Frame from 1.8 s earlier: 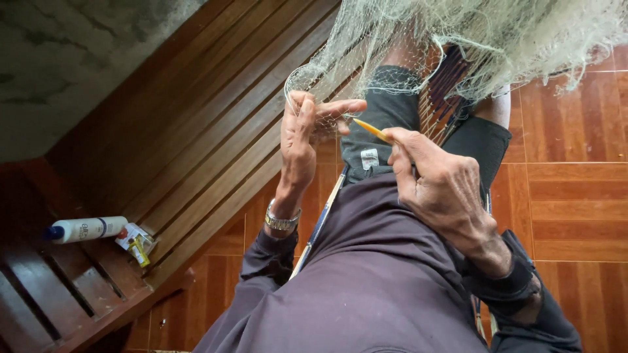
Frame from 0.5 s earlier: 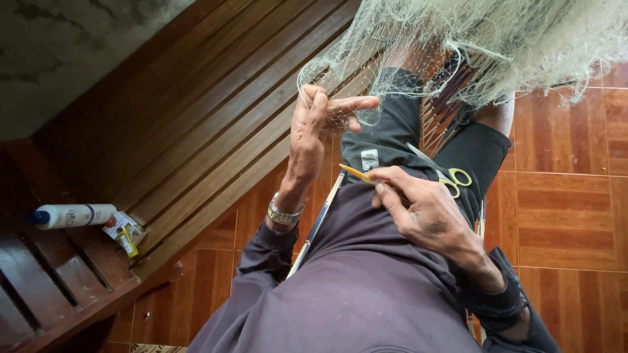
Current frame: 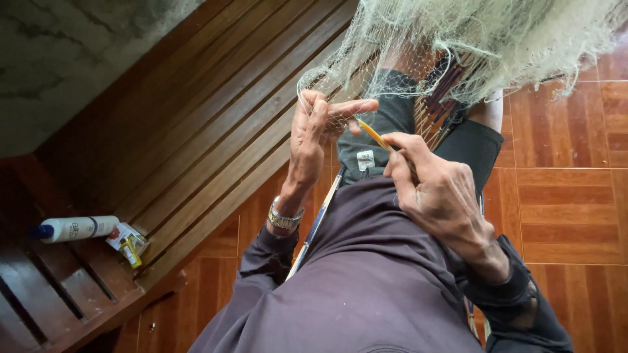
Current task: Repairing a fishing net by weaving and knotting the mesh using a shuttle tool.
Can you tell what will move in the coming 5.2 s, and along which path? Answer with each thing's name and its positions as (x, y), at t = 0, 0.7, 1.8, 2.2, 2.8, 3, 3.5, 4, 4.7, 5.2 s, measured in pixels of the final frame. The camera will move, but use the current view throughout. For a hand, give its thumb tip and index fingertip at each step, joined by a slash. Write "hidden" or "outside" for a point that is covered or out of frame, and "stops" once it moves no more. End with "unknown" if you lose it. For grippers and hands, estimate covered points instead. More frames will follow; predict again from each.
yellow netting shuttle: (383, 142) (376, 136) (371, 136) (481, 51) outside (611, 77) (426, 155) (417, 170) (375, 108) (363, 101)
pale green fishing net: (466, 44) (477, 34) (481, 42) (454, 25) (475, 37) (476, 40) (453, 50) (453, 49) (465, 48) (457, 49)
left hand: (318, 102)/(327, 104) (337, 110)/(346, 116) (361, 123)/(366, 130) (359, 113)/(375, 122) (366, 120)/(342, 118) (361, 116)/(336, 113) (343, 106)/(322, 104) (352, 104)/(316, 101) (340, 98)/(325, 109) (338, 102)/(320, 110)
right hand: (397, 157)/(384, 137) (397, 146)/(387, 138) (377, 127)/(375, 121) (503, 37)/(520, 34) outside/(609, 101) (613, 83)/(594, 77) (434, 175)/(427, 164) (427, 187)/(410, 180) (401, 115)/(389, 97) (390, 108)/(374, 90)

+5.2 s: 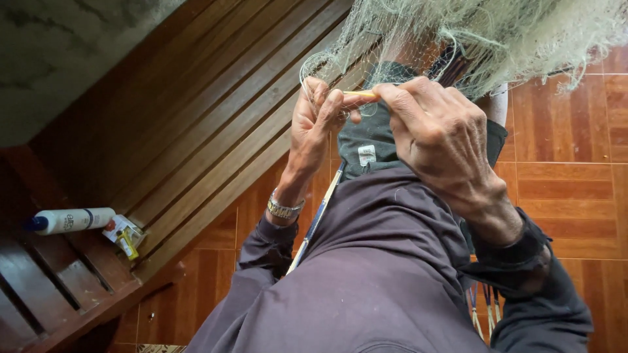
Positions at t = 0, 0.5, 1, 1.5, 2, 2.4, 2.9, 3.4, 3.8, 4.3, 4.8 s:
yellow netting shuttle: (365, 94) (363, 100) (377, 103) (398, 106) (506, 116) (509, 92) (448, 150) (469, 141) (500, 111) (405, 105) (391, 102)
pale green fishing net: (466, 39) (464, 40) (466, 40) (469, 39) (464, 45) (467, 42) (465, 40) (471, 41) (472, 38) (481, 35) (490, 31)
left hand: (339, 94)/(320, 103) (341, 98)/(332, 102) (344, 95)/(331, 102) (340, 93)/(327, 107) (340, 94)/(326, 107) (338, 93)/(326, 106) (338, 93)/(325, 107) (340, 93)/(329, 106) (340, 93)/(327, 105) (341, 96)/(330, 108) (348, 102)/(342, 115)
right hand: (393, 101)/(377, 82) (387, 100)/(377, 88) (393, 108)/(384, 100) (405, 103)/(400, 98) (555, 117)/(545, 109) (473, 89)/(467, 88) (413, 151)/(404, 148) (429, 131)/(421, 135) (483, 105)/(451, 105) (420, 123)/(416, 108) (409, 117)/(398, 105)

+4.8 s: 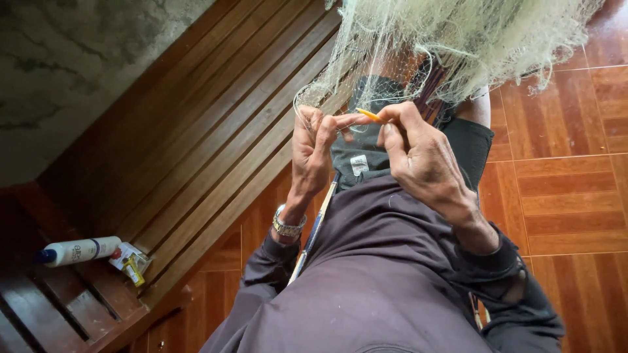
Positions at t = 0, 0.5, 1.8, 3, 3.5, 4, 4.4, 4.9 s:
yellow netting shuttle: (372, 116) (368, 126) (322, 207) (311, 226) (401, 184) (402, 124) (372, 131) (371, 130)
pale green fishing net: (451, 45) (454, 44) (451, 58) (451, 55) (451, 52) (450, 47) (449, 52) (451, 55)
left hand: (330, 119)/(326, 131) (334, 129)/(326, 137) (335, 118)/(346, 126) (377, 134)/(343, 127) (334, 119)/(359, 126) (333, 122)/(366, 125) (332, 123)/(372, 119) (336, 124)/(369, 125)
right hand: (390, 128)/(379, 117) (366, 136)/(369, 111) (322, 232)/(311, 226) (320, 231)/(312, 223) (425, 207)/(428, 194) (410, 136)/(403, 123) (379, 141)/(374, 128) (381, 141)/(375, 132)

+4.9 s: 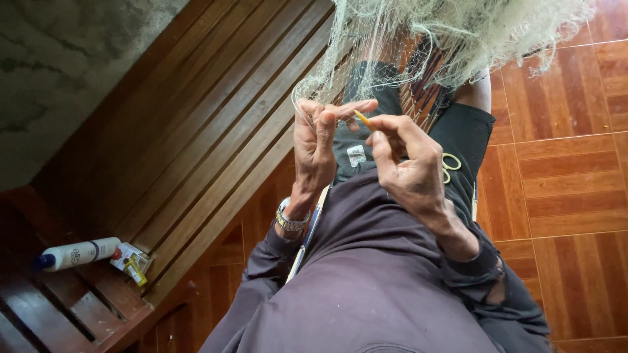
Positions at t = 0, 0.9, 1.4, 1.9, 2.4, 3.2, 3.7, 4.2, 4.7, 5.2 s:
yellow netting shuttle: (365, 121) (388, 135) (461, 140) (397, 171) (383, 196) (361, 185) (336, 198) (393, 164) (371, 120) (368, 118)
pale green fishing net: (446, 37) (445, 39) (434, 39) (435, 35) (438, 34) (443, 34) (447, 32) (441, 32) (442, 26) (445, 31)
left hand: (328, 116)/(362, 115) (335, 115)/(333, 125) (324, 115)/(306, 118) (319, 107)/(314, 114) (322, 104)/(324, 107) (329, 110)/(341, 114) (357, 120)/(326, 113) (313, 101)/(322, 111) (314, 108)/(325, 117) (329, 112)/(343, 123)
right hand: (376, 131)/(368, 122) (408, 148)/(401, 137) (495, 126)/(484, 123) (361, 169)/(344, 165) (345, 185)/(329, 179) (336, 180)/(326, 177) (312, 188)/(299, 175) (375, 158)/(362, 142) (376, 134)/(373, 118) (379, 128)/(374, 119)

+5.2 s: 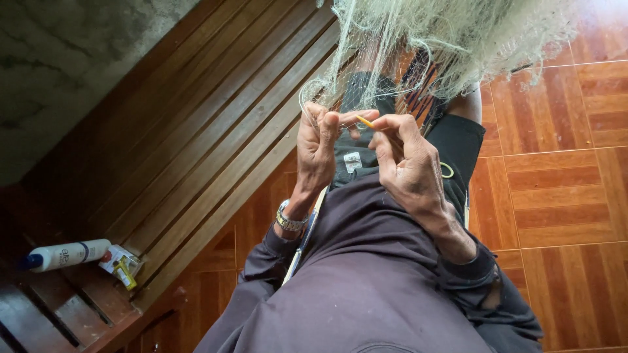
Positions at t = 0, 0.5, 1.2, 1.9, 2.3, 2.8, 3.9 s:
yellow netting shuttle: (368, 124) (377, 131) (337, 171) (435, 141) (441, 134) (410, 152) (358, 169)
left hand: (332, 116)/(345, 127) (332, 119)/(337, 129) (345, 118)/(342, 126) (337, 112)/(318, 123) (334, 111)/(320, 123) (327, 108)/(314, 116) (339, 114)/(327, 124)
right hand: (378, 134)/(374, 125) (366, 131)/(376, 116) (329, 166)/(325, 169) (413, 142)/(402, 144) (402, 137)/(399, 140) (379, 146)/(374, 144) (348, 156)/(341, 153)

